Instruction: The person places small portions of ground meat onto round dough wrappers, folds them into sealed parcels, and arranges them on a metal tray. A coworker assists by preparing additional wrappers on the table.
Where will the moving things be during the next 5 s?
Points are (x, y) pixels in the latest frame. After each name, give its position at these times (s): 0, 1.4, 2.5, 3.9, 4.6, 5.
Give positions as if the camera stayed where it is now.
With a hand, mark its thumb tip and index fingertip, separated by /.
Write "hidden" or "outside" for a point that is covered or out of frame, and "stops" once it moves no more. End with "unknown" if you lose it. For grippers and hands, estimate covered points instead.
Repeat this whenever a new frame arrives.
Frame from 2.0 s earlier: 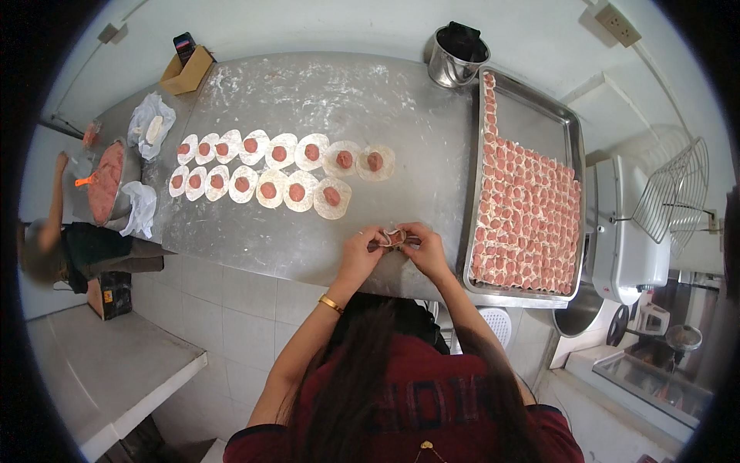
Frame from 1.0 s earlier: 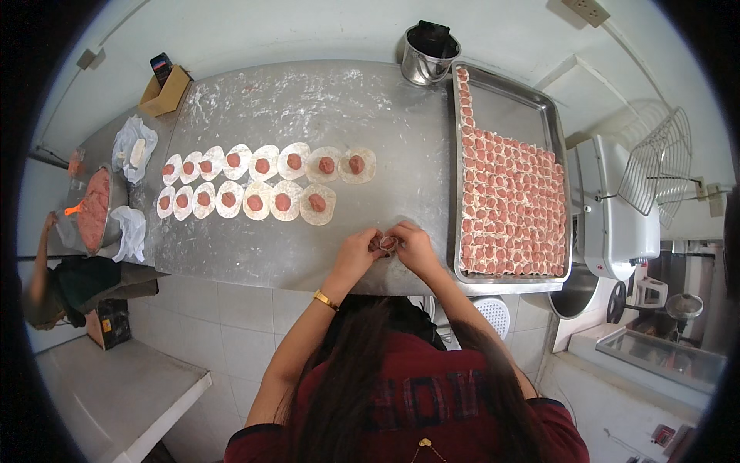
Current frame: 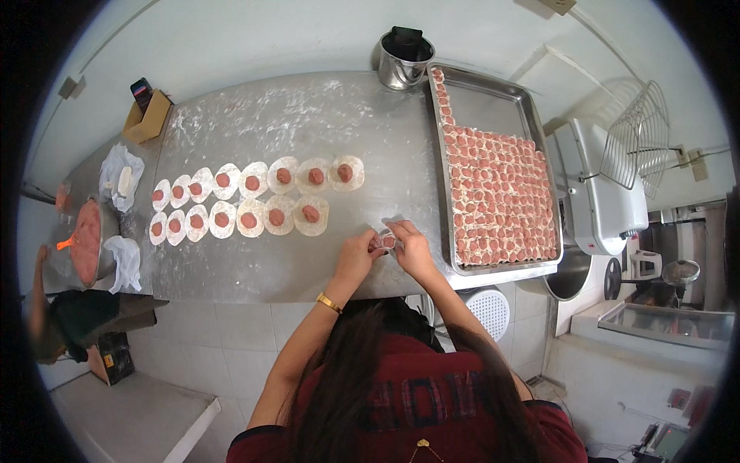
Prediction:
meat dumpling in round wrapper: (387, 242) (557, 132) (541, 146) stops
left hand: (382, 250)/(376, 241) (293, 349)/(291, 348) (331, 374)/(327, 371) (336, 381)/(331, 377) (268, 294)/(263, 291) (162, 213)/(161, 215)
right hand: (397, 245)/(388, 228) (538, 135)/(535, 128) (525, 145)/(522, 141) (529, 145)/(516, 134) (535, 132)/(527, 114) (495, 182)/(482, 165)

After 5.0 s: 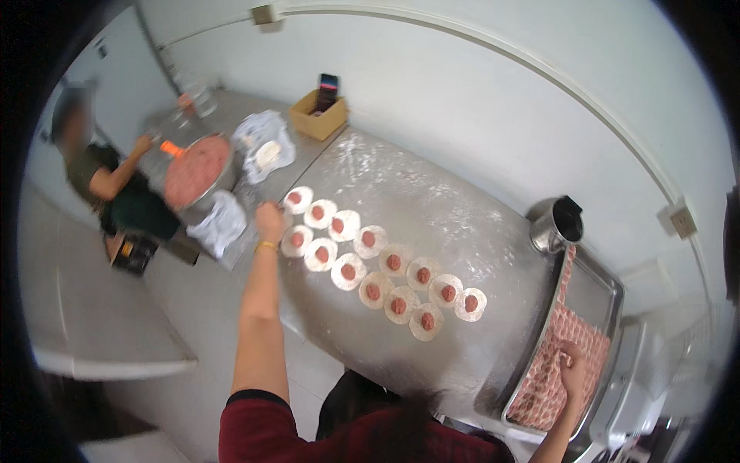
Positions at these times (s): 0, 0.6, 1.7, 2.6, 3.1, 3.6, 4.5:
meat dumpling in round wrapper: (297, 199) (284, 191) (469, 366) (480, 368) (472, 379) stops
left hand: (284, 211)/(280, 212) (270, 184)/(275, 184) (443, 357)/(451, 349) (458, 368)/(459, 359) (452, 376)/(451, 371) (458, 382)/(460, 368) (458, 382)/(459, 368)
right hand: (565, 362)/(564, 344) (496, 380)/(498, 362) (466, 365)/(463, 362) (470, 375)/(473, 365) (465, 386)/(474, 368) (469, 384)/(473, 371) (470, 381)/(471, 371)

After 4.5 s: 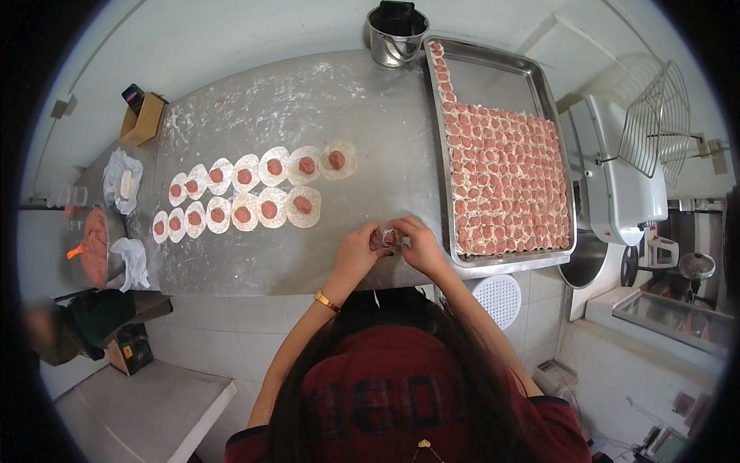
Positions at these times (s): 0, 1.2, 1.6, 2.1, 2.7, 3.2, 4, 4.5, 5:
meat dumpling in round wrapper: (390, 237) (377, 237) (449, 131) (450, 101) (448, 98) (449, 100) (455, 102) stops
left hand: (388, 247)/(379, 231) (378, 246)/(374, 238) (331, 273)/(329, 266) (303, 348)/(300, 345) (312, 344)/(309, 341) (317, 351)/(313, 348) (181, 190)/(178, 188) (277, 126)/(277, 121) (321, 154)/(322, 150)
right hand: (400, 239)/(392, 228) (392, 243)/(378, 227) (451, 139)/(451, 122) (455, 101)/(449, 95) (455, 100)/(446, 97) (451, 101)/(450, 101) (467, 119)/(478, 109) (483, 205)/(489, 188) (436, 195)/(437, 179)

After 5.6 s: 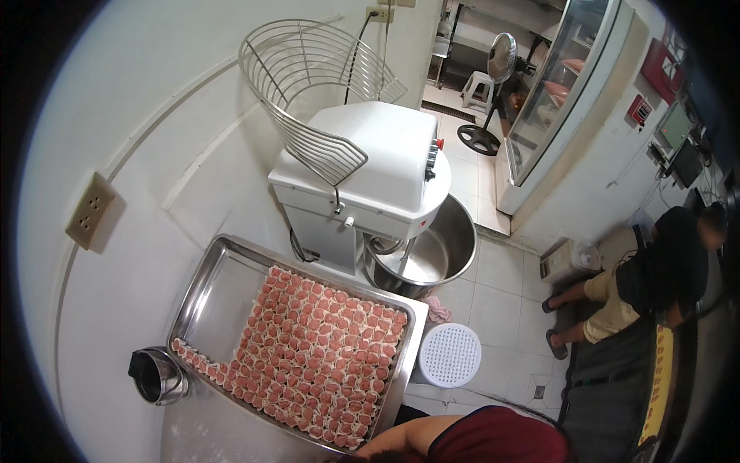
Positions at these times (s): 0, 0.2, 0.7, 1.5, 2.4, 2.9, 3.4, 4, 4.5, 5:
left hand: (264, 422)/(263, 418) (266, 417)/(266, 413) (268, 420)/(269, 415) outside outside outside outside outside outside outside
right hand: outside/(274, 462) (287, 462)/(282, 458) outside outside outside outside outside/(316, 462) (332, 457)/(321, 457) stops

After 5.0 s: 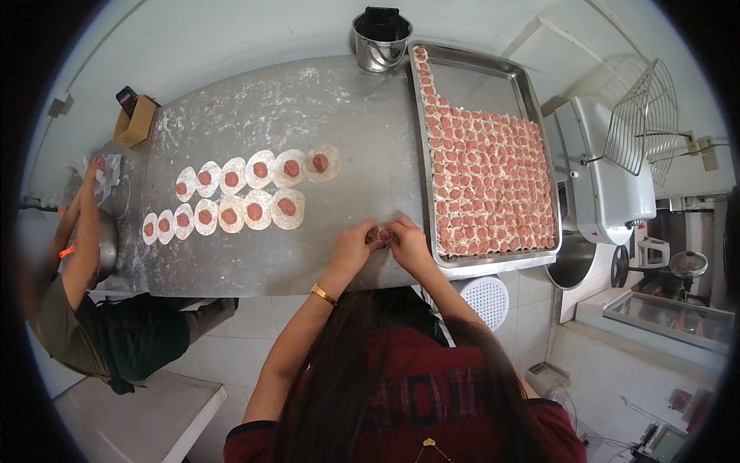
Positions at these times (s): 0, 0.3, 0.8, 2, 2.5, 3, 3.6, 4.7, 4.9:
meat dumpling in round wrapper: (383, 235) (384, 233) (388, 233) (429, 179) (454, 97) (452, 100) stops
meat dumpling in round wrapper: (184, 185) (184, 185) (184, 185) (181, 186) (198, 206) (272, 241) (336, 223) (355, 232) (354, 228)
left hand: (381, 242)/(373, 231) (379, 239)/(373, 227) (381, 239)/(379, 227) (171, 190)/(174, 187) (181, 224)/(183, 211) (248, 263)/(247, 250) (305, 238)/(305, 225) (349, 235)/(349, 223) (347, 234)/(346, 227)
right hand: (394, 240)/(385, 226) (397, 237)/(389, 222) (395, 237)/(390, 225) (430, 193)/(431, 177) (454, 106)/(450, 98) (449, 110)/(436, 104) (446, 102)/(438, 93) (369, 232)/(365, 222) (371, 229)/(368, 219)

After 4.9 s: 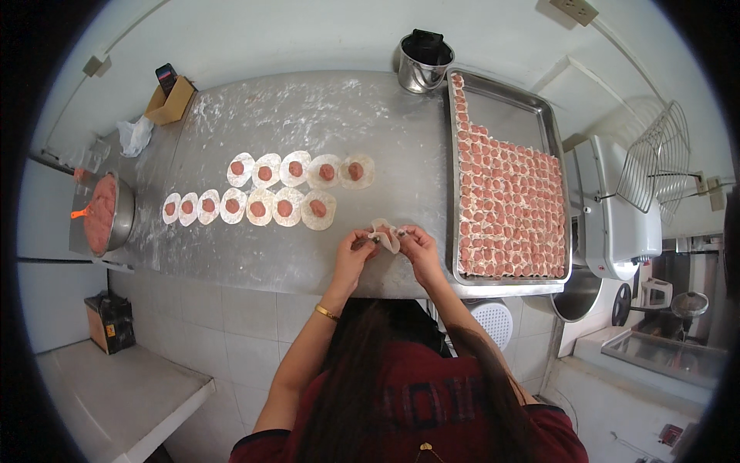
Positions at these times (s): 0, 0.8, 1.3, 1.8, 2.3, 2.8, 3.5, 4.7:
meat dumpling in round wrapper: (385, 236) (394, 256) (399, 253) (401, 252) (399, 250) (401, 251) (405, 245) (482, 135)
round wrapper with ground meat: (239, 169) (239, 169) (239, 169) (239, 169) (239, 169) (239, 169) (239, 169) (313, 231)
left hand: (373, 242)/(372, 236) (390, 260)/(383, 251) (401, 259)/(391, 248) (400, 261)/(388, 249) (397, 259)/(392, 246) (396, 257)/(394, 244) (232, 182)/(225, 180) (297, 228)/(303, 218)
right hand: (396, 241)/(394, 231) (406, 259)/(400, 243) (411, 256)/(404, 243) (413, 254)/(407, 243) (411, 254)/(403, 245) (409, 258)/(402, 241) (404, 259)/(397, 245) (486, 139)/(481, 134)

